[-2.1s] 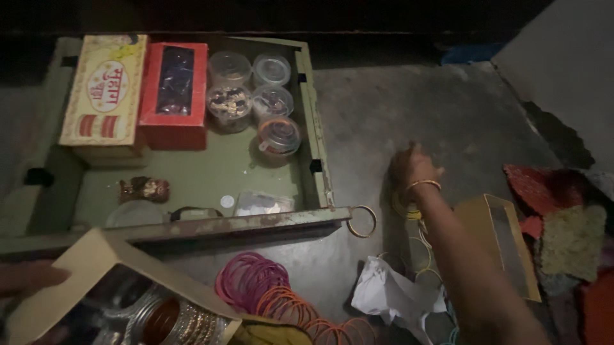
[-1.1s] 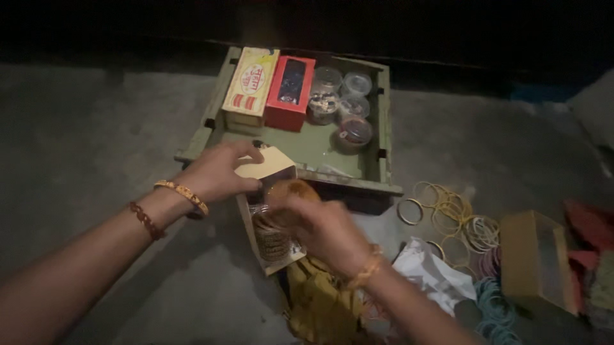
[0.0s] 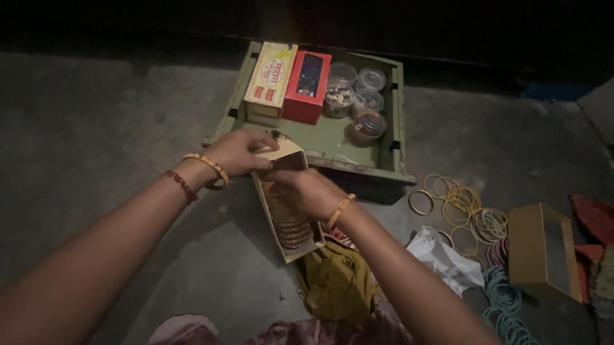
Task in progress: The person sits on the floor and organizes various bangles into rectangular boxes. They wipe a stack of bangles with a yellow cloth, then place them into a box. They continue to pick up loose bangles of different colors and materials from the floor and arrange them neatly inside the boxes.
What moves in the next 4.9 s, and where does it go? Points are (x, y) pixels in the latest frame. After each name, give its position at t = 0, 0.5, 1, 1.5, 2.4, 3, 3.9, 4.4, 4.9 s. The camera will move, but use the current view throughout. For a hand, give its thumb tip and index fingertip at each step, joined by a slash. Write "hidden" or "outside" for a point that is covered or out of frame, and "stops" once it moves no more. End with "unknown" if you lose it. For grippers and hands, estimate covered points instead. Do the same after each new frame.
cream box of bangles: (286, 201) (286, 195) (296, 200) (314, 216) stops
stack of amber bangles: (281, 196) (303, 201) stops
large bunch of teal bangles: hidden (463, 326) (463, 326) (463, 326) (461, 330) (457, 319) (492, 288) (449, 283) (421, 268)
crumpled white paper: (444, 261) (444, 261) (444, 261) (444, 261) (442, 262) (462, 269) (450, 272) stops
left hand: (268, 167)/(274, 147) (270, 160)/(276, 138) (309, 169)/(326, 144) (452, 250)/(464, 235) (459, 300)/(462, 286) (455, 288)/(458, 276) (485, 280)/(478, 295) (450, 256)/(455, 262) (438, 259)/(434, 257)
right hand: (285, 196)/(266, 175) (486, 232)/(478, 220) outside/(521, 341) (510, 339)/(516, 325) (468, 334)/(474, 315) (465, 315)/(471, 303) (495, 307)/(513, 275) (490, 307)/(480, 269) (444, 317)/(444, 307)

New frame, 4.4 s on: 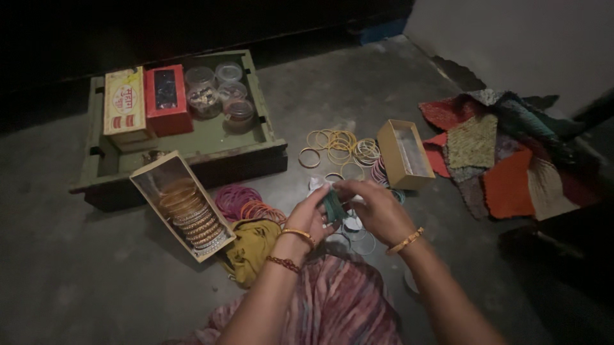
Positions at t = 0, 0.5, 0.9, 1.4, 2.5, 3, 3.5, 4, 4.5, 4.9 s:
large bunch of teal bangles: (333, 207) (316, 207) (309, 212) (210, 184) (141, 162) (122, 206) (151, 179) (163, 186) (182, 189) (173, 186)
left hand: (324, 185)/(333, 189) (319, 193)/(319, 193) (312, 204)/(313, 202) (224, 200)/(227, 189) (165, 191)/(160, 175) (127, 203)/(133, 204) (160, 206)/(153, 191) (162, 197)/(173, 194) (168, 195)/(169, 179) (242, 181)/(243, 177)
right hand: (353, 207)/(334, 183) (360, 237)/(357, 230) (368, 245)/(371, 237) (354, 240)/(361, 232) (282, 210)/(281, 200) (193, 199)/(193, 196) (190, 204)/(187, 198) (195, 204)/(187, 196) (224, 197)/(208, 185) (356, 232)/(359, 226)

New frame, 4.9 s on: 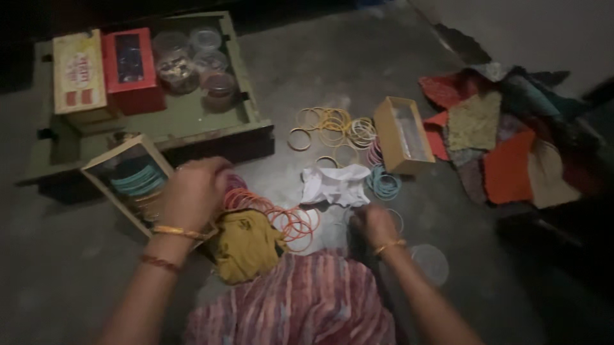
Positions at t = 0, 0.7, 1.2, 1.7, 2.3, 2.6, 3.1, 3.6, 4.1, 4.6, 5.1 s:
small bunch of teal bangles: (384, 183) (384, 183) (384, 183) (384, 183) (376, 188) (379, 202) (293, 183) (223, 192) (157, 169) (139, 167) (147, 167)
few thin teal bangles: (342, 227) (346, 217) (346, 216) (320, 198) (311, 188) (298, 191) (272, 203) (197, 206) (84, 188) (42, 183) (79, 176)
crumpled white paper: (335, 186) (335, 186) (335, 186) (344, 184) (341, 186) (338, 194) (286, 163) (213, 184) stops
left hand: (226, 171)/(228, 166) (342, 218)/(348, 194) (337, 220)/(337, 206) (309, 203)/(312, 195) (303, 198)/(306, 189) (294, 196)/(297, 187) (267, 186)/(276, 185) (226, 193)/(225, 187) (155, 179)/(169, 168) (130, 181)/(150, 164) (131, 173)/(140, 172)
right hand: (352, 220)/(354, 214) (339, 227)/(347, 218) (358, 211)/(358, 205) (399, 200)/(405, 193) (386, 180)/(386, 170) (385, 190)/(387, 188) (302, 186)/(303, 186) (233, 205)/(241, 196) (176, 194)/(170, 182) (152, 200)/(144, 183) (172, 190)/(163, 184)

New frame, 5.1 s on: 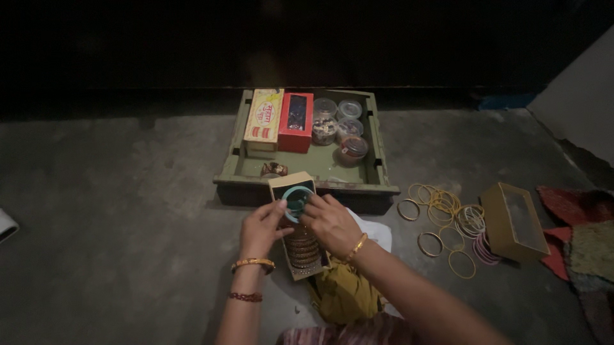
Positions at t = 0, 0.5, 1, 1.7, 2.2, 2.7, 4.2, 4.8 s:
cream box of bangles: (300, 227) (300, 227) (293, 231) (281, 279) (278, 283) (277, 292) (303, 139) (312, 150)
small bunch of teal bangles: (297, 203) (287, 201) (287, 198) (287, 198) (274, 242) (310, 163) stops
left hand: (283, 204)/(284, 204) (275, 193)/(264, 199) (276, 214)/(261, 217) (266, 254)/(257, 243) (264, 268)/(264, 254) (287, 258)/(257, 239) (302, 154)/(309, 118) (310, 158)/(326, 135)
right hand: (312, 227)/(306, 221) (302, 212)/(298, 207) (311, 221)/(320, 202) (296, 272)/(293, 256) (287, 260)/(285, 253) (400, 199)/(401, 193) (378, 201)/(374, 196) (375, 201)/(372, 196)

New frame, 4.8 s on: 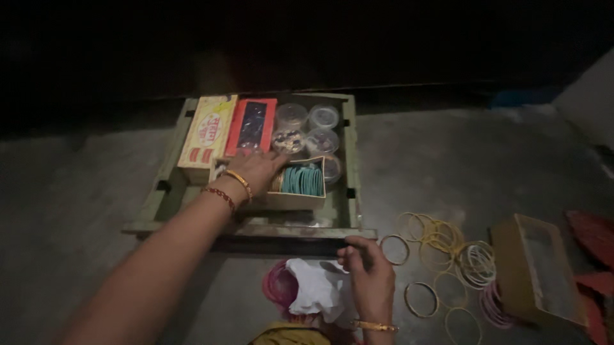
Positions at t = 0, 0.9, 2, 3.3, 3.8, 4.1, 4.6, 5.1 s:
cream box of bangles: (269, 182) (207, 142) (234, 202) (233, 199) (225, 202) (226, 205) (214, 217) (214, 217)
tan box lid with clear window: (539, 270) (539, 270) (539, 270) (539, 270) (539, 270) (539, 270) (532, 265) (533, 298)
round clear plastic lid: hidden hidden (332, 141) (309, 165) (292, 172) stops
brown and gold bangle bundle: hidden (227, 196) hidden (297, 205) stops
left hand: (267, 191)/(288, 158) (189, 170)/(212, 101) (239, 192)/(251, 178) (213, 219)/(215, 182) (207, 226)/(212, 193) (229, 230)/(237, 201) (327, 276)/(336, 244) (246, 323)/(262, 283)
right hand: (351, 248)/(348, 240) (231, 205)/(223, 201) (322, 139)/(347, 127) (301, 164)/(306, 152) (303, 163)/(303, 156) (368, 209)/(365, 201) (524, 318)/(527, 297) (537, 306)/(537, 300)

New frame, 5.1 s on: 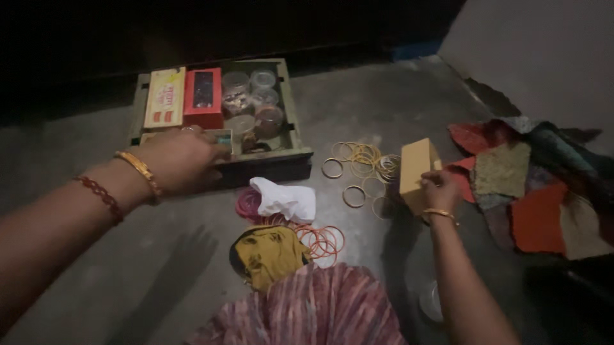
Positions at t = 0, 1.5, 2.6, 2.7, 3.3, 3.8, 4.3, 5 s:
crumpled white paper: (284, 199) (263, 196) (364, 214) stops
tan box lid with clear window: (420, 175) (182, 237) (162, 245) (162, 240) stops
yellow cloth: (272, 256) (272, 256) (272, 256) (272, 256) (284, 271) (269, 281) (270, 282) (268, 277)
bunch of orange bangles: (319, 241) (319, 241) (319, 241) (319, 241) (291, 220) (292, 222) (293, 220) (282, 217)
left hand: (216, 180)/(223, 159) (183, 235)/(187, 228) (173, 228)/(153, 215) (181, 224)/(174, 207) (272, 257)/(277, 250) (233, 281)/(255, 270) (237, 275)/(256, 272) (233, 277)/(252, 266)
right hand: (423, 180)/(423, 176) (294, 203)/(290, 188) (374, 203)/(374, 197) (337, 229)/(337, 217) (316, 230)/(322, 224) (312, 225)/(315, 221) (314, 233)/(314, 226) (296, 222)/(298, 214)

